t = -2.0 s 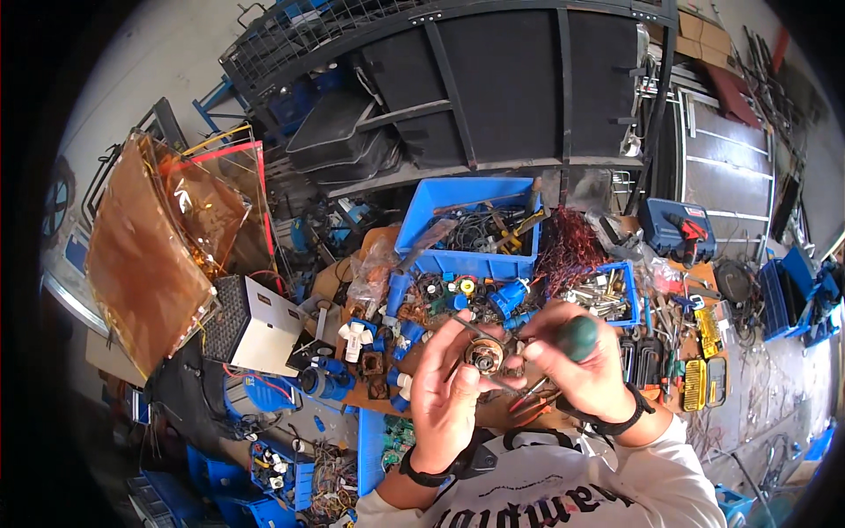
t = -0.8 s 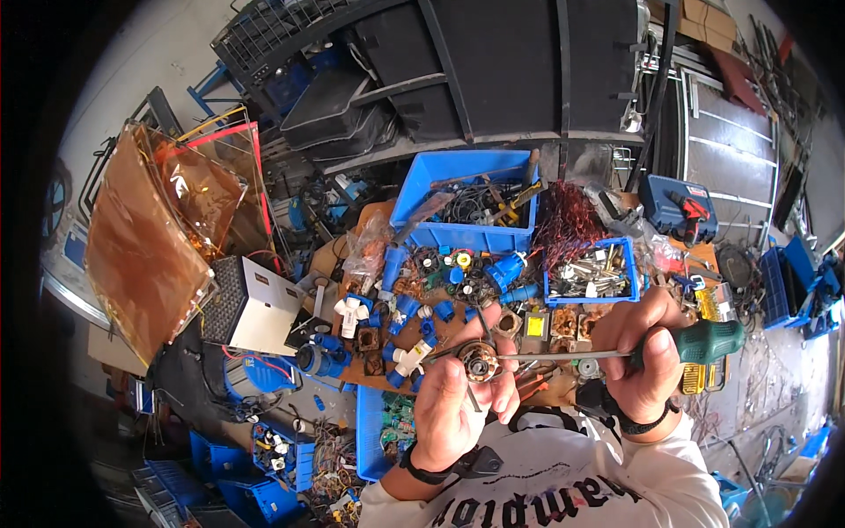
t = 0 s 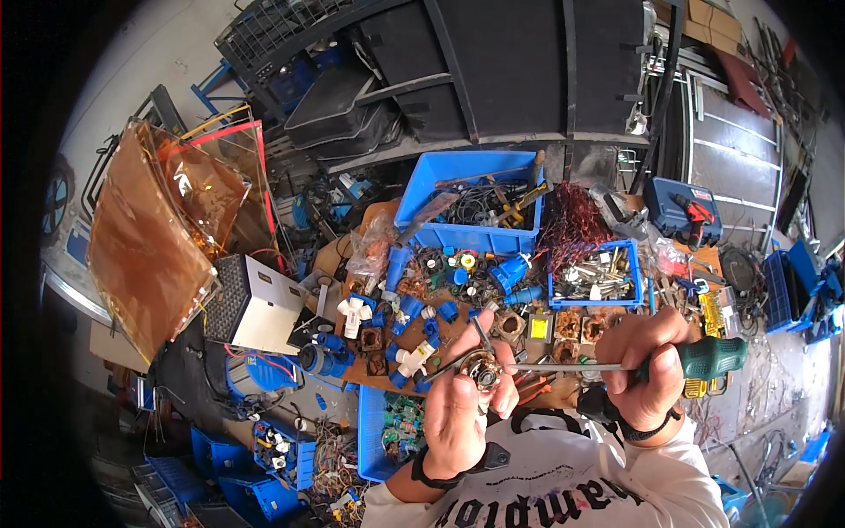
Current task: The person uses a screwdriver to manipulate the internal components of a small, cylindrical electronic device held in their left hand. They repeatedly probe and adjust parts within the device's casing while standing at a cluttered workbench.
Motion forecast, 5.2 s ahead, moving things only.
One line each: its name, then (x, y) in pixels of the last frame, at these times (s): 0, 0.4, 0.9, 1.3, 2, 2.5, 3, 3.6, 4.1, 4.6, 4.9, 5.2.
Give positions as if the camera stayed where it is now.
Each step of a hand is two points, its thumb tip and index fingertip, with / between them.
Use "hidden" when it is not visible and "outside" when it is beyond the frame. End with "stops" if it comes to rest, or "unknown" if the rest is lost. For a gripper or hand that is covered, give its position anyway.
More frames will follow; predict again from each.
green-handled screwdriver: (692, 360) (688, 362) (683, 369) (671, 318) (675, 390) (672, 399) (676, 331) (689, 350) (682, 381) (671, 357) (667, 313) (647, 289)
left hand: (457, 380)/(479, 315) (458, 381)/(477, 313) (456, 385)/(473, 319) (457, 380)/(486, 319) (453, 367)/(491, 313) (450, 369)/(482, 313) (465, 379)/(491, 313) (467, 364)/(498, 307) (465, 370)/(492, 309) (466, 372)/(484, 312) (467, 377)/(494, 315) (461, 369)/(499, 314)
right hand: (669, 356)/(636, 355) (668, 359)/(632, 361) (650, 368)/(623, 370) (628, 305)/(625, 332) (634, 397)/(618, 384) (621, 409)/(611, 391) (635, 321)/(632, 339) (668, 345)/(640, 352) (652, 383)/(631, 376) (629, 344)/(627, 357) (623, 299)/(625, 325) (615, 278)/(609, 310)

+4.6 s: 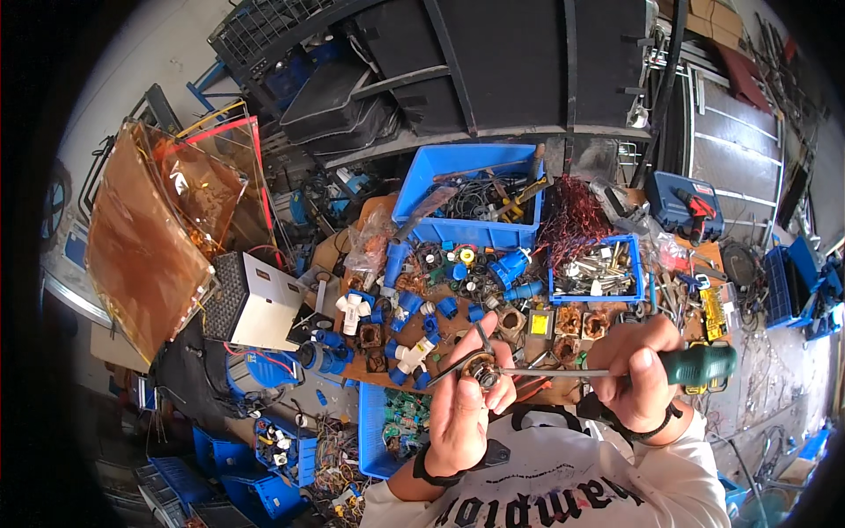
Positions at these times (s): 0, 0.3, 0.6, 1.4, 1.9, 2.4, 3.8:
green-handled screwdriver: (677, 367) (674, 319) (653, 294) (690, 361) (664, 304) (714, 322) (570, 405)
small round motor part with copper windings: (482, 371) (486, 373) (487, 373) (490, 373) (493, 379) (483, 379) (497, 383)
left hand: (465, 381)/(484, 316) (467, 387)/(494, 319) (460, 378)/(500, 318) (470, 384)/(498, 320) (471, 382)/(507, 322) (461, 392)/(488, 320) (499, 404)/(481, 332)
right hand: (634, 353)/(632, 365) (629, 305)/(630, 331) (620, 281)/(614, 315) (658, 351)/(638, 369) (625, 290)/(624, 321) (702, 310)/(653, 330) (518, 393)/(523, 377)

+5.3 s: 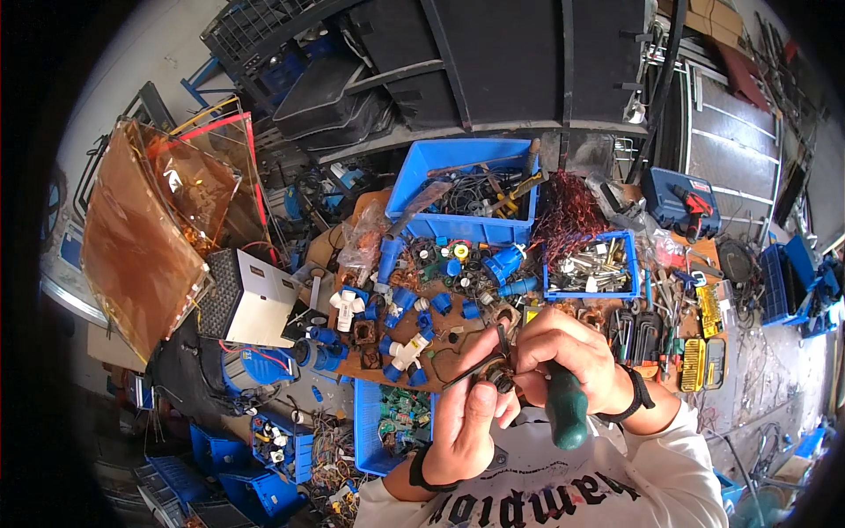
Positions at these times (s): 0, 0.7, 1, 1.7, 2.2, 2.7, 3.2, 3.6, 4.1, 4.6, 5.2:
green-handled screwdriver: (565, 400) (586, 405) (579, 385) (502, 262) (382, 217) (367, 217) (365, 219) (335, 207) (411, 294) (537, 391) (457, 393)
small round motor part with copper windings: (495, 374) (463, 346) (459, 360) (359, 364) (306, 374) (315, 379) (317, 376) (304, 324) (363, 288) (470, 340) (402, 375)
left hand: (482, 387)/(491, 325) (463, 357)/(450, 308) (444, 371)/(461, 311) (344, 372)/(354, 341) (292, 374)/(306, 367) (316, 379)/(319, 383) (322, 377)/(318, 376) (292, 325)/(308, 319) (346, 290)/(369, 262) (460, 352)/(467, 300) (409, 388)/(405, 336)
right hand: (511, 383)/(523, 363) (529, 380)/(540, 367) (516, 366)/(528, 358) (460, 279)/(460, 276) (374, 236)/(377, 237) (364, 230)/(369, 229) (361, 229)/(367, 228) (327, 221)/(333, 224) (384, 291)/(374, 268) (506, 363)/(497, 331) (439, 389)/(424, 370)

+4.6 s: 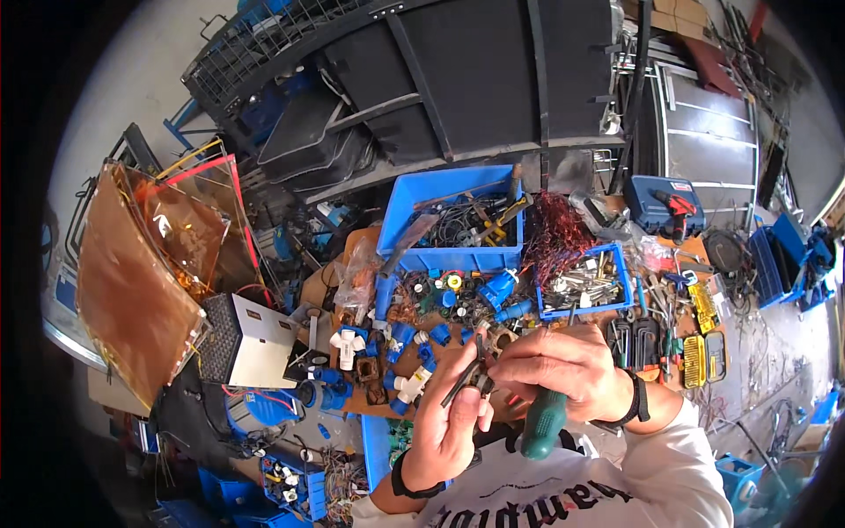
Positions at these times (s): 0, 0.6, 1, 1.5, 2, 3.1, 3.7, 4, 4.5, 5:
green-handled screwdriver: (545, 417) (472, 427) (449, 417) (441, 398) (440, 399) (351, 359) (365, 406) (411, 417) (411, 429) (517, 370)
small round motor part with copper windings: (479, 378) (418, 415) (403, 425) (396, 416) (391, 400) (332, 364) (314, 371) (323, 363) (320, 376) (354, 386)
left hand: (471, 390)/(471, 339) (426, 426)/(418, 380) (398, 435)/(399, 390) (387, 425)/(395, 378) (365, 399)/(401, 364) (305, 365)/(331, 338) (299, 370)/(315, 347) (307, 366)/(323, 340) (303, 376)/(318, 349) (331, 386)/(358, 356)
right hand: (514, 394)/(503, 369) (455, 424)/(440, 410) (428, 424)/(421, 400) (402, 411)/(414, 400) (424, 400)/(412, 383) (363, 397)/(347, 361) (354, 457)/(327, 441) (364, 462)/(339, 448) (367, 472)/(346, 457) (474, 370)/(468, 360)

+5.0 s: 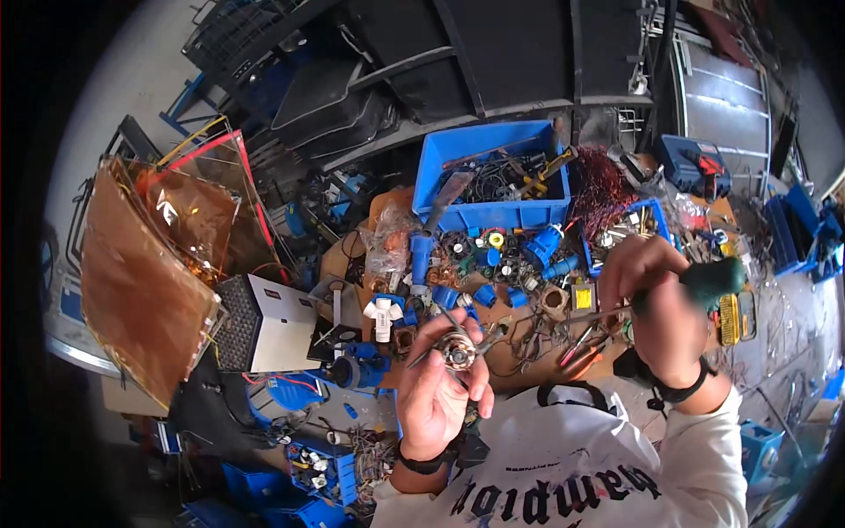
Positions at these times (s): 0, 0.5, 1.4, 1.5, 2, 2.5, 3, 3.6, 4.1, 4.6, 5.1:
green-handled screwdriver: (700, 282) (687, 353) (674, 361) (680, 365) (695, 364) (688, 348) (675, 322) (689, 334) (702, 323) (594, 357) (560, 355)
small round motor part with copper windings: (456, 350) (488, 351) (480, 343) (483, 344) (486, 350) (481, 340) (484, 335) (492, 335) (484, 333) stops
left hand: (427, 354)/(456, 312) (453, 347)/(496, 307) (451, 331)/(501, 306) (455, 331)/(505, 307) (457, 336)/(505, 312) (453, 328)/(501, 304) (459, 323)/(505, 300) (461, 329)/(500, 300) (452, 330)/(488, 299) (454, 331)/(489, 290) (455, 336)/(483, 292)
right hand: (668, 286)/(626, 288) (655, 351)/(634, 345) (637, 364)/(621, 359) (641, 367)/(624, 361) (654, 370)/(640, 361) (634, 353)/(636, 339) (637, 317)/(626, 319) (647, 320)/(635, 328) (668, 307)/(646, 314) (545, 336)/(541, 306) (513, 348)/(511, 317)

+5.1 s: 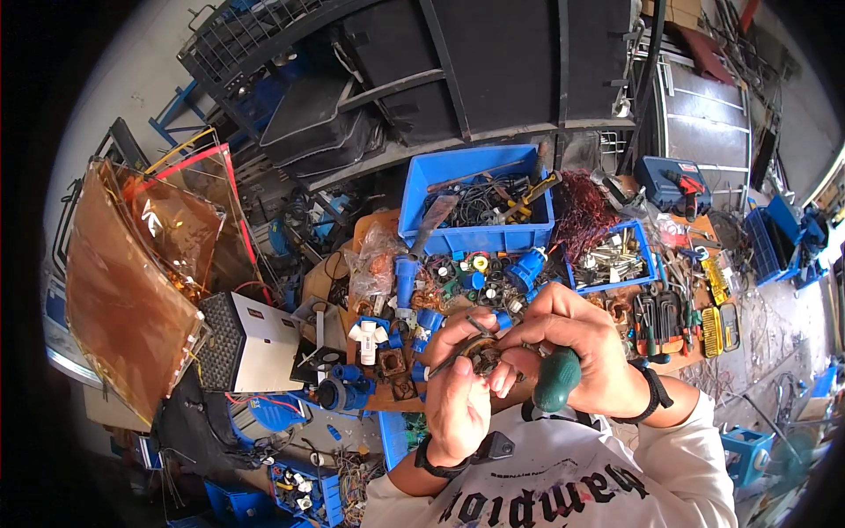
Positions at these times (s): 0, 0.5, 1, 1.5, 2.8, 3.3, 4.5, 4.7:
green-handled screwdriver: (557, 378) (553, 376) (558, 386) (548, 396) (576, 376) (555, 393) (563, 360) (585, 358)
small round motor part with copper windings: (481, 355) (484, 354) (486, 359) (490, 363) (487, 360) (490, 361) (502, 343) (524, 343)
left hand: (457, 362)/(482, 320) (458, 360)/(484, 318) (462, 366)/(483, 322) (460, 372)/(484, 326) (466, 361)/(490, 320) (469, 365)/(494, 322) (483, 345)/(500, 306) (504, 343)/(520, 307)
right hand: (512, 372)/(510, 344) (512, 368)/(515, 344) (519, 372)/(520, 349) (527, 376)/(522, 359) (517, 378)/(521, 345) (512, 375)/(518, 355) (527, 354)/(531, 328) (548, 348)/(555, 319)

